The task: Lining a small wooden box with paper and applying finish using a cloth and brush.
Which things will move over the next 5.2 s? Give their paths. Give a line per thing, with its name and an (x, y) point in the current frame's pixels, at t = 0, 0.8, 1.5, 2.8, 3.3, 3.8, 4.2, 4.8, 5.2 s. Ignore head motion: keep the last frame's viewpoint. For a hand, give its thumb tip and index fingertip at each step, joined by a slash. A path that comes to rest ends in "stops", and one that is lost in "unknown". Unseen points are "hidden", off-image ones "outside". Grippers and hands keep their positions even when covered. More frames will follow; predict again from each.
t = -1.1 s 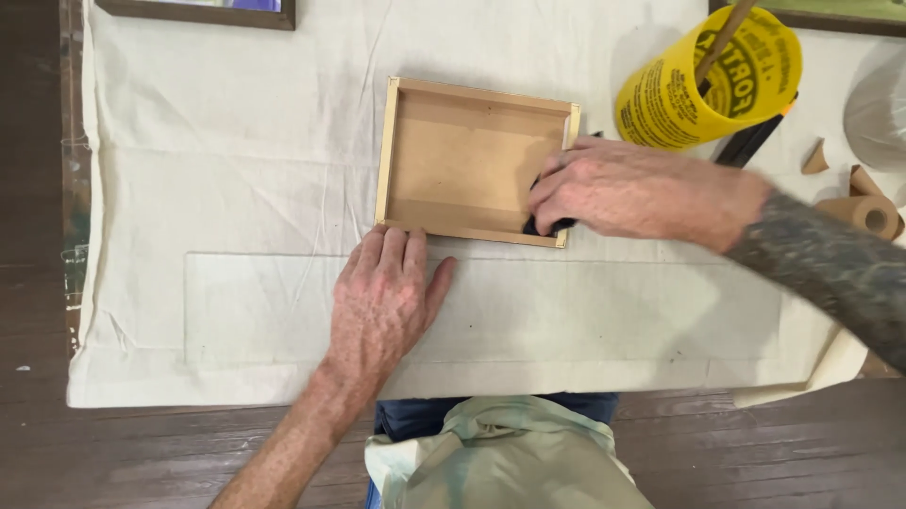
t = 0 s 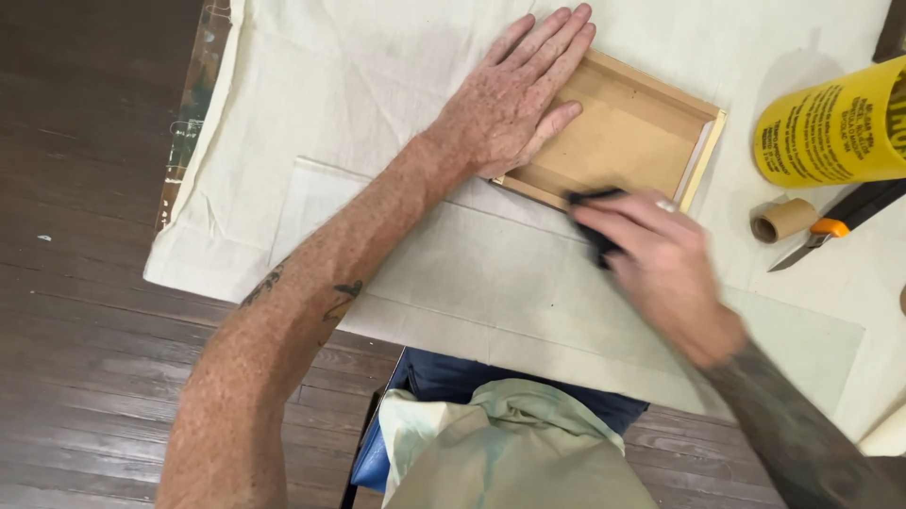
small shallow wooden box: (612, 139) (612, 139) (612, 139) (609, 111) stops
black cloth: (600, 223) (559, 206) (605, 215) (620, 255) (701, 86) (675, 101) (710, 117) (684, 79) (682, 77)
left hand: (577, 105)/(592, 29) (562, 92)/(586, 21) (560, 96)/(603, 21) outside/(627, 3) (606, 43)/(620, 1) (601, 32)/(595, 16) outside (588, 21)/outside (577, 11)/(572, 2)
right hand: (620, 236)/(576, 211) (570, 212)/(524, 200) (606, 236)/(576, 218) (613, 216)/(594, 212) (702, 78)/(706, 58) (655, 126)/(687, 95) (709, 106)/(719, 82) (702, 80)/(684, 71) (710, 92)/(693, 53)

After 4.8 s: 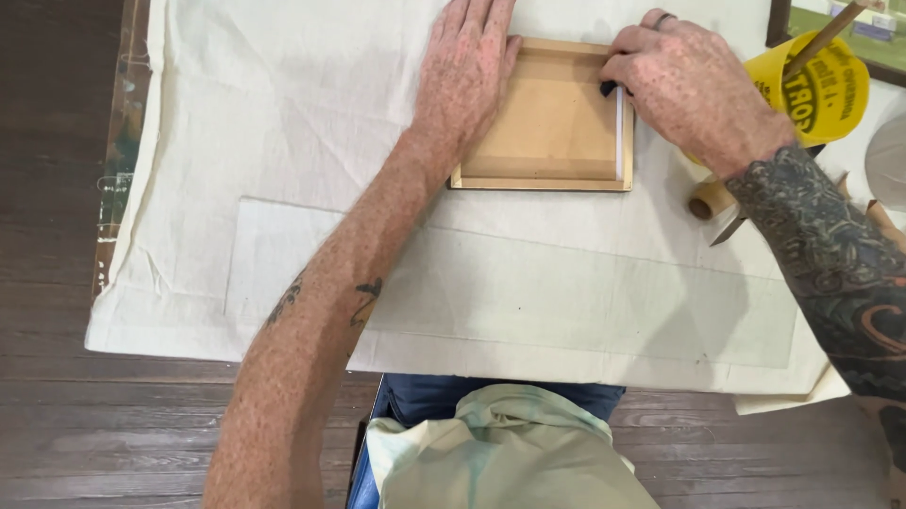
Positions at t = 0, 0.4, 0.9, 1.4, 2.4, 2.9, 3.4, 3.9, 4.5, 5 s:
black cloth: (613, 82) (610, 80) (698, 76) (644, 163) (615, 83) (529, 69) (508, 72) (495, 63) stops
left hand: (517, 37)/outside (505, 29)/(500, 21) (504, 28)/outside (591, 90)/(603, 80) (501, 90)/outside (486, 82)/outside (479, 83)/outside (472, 91)/outside (469, 90)/outside (465, 87)/outside
right hand: (629, 81)/(612, 75) (637, 91)/(617, 57) (680, 61)/(681, 42) (635, 158)/(639, 137) (612, 88)/(611, 68) (524, 82)/(517, 50) (501, 68)/(494, 51) (484, 45)/(482, 30) (493, 49)/(501, 38) (488, 52)/(497, 28)

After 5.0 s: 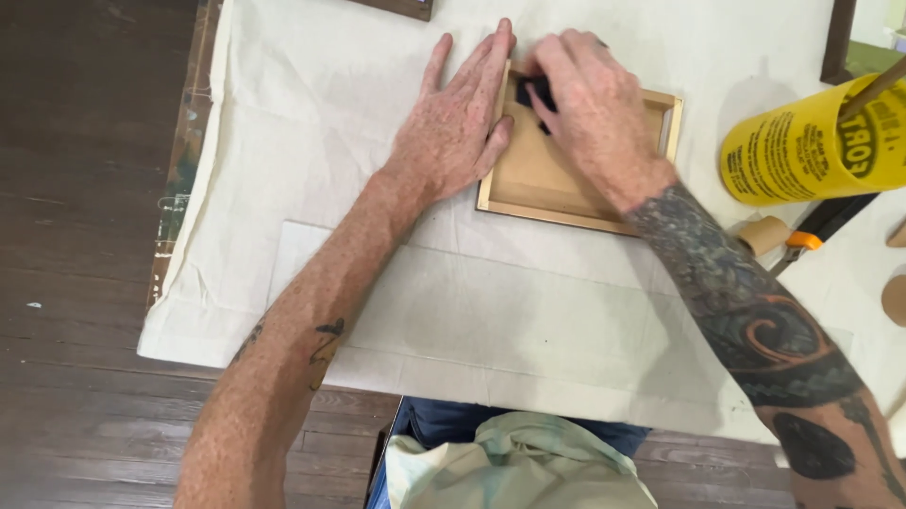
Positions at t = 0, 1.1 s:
black cloth: (537, 99) (604, 110)
right hand: (529, 87)/(539, 66) (594, 118)/(600, 90)

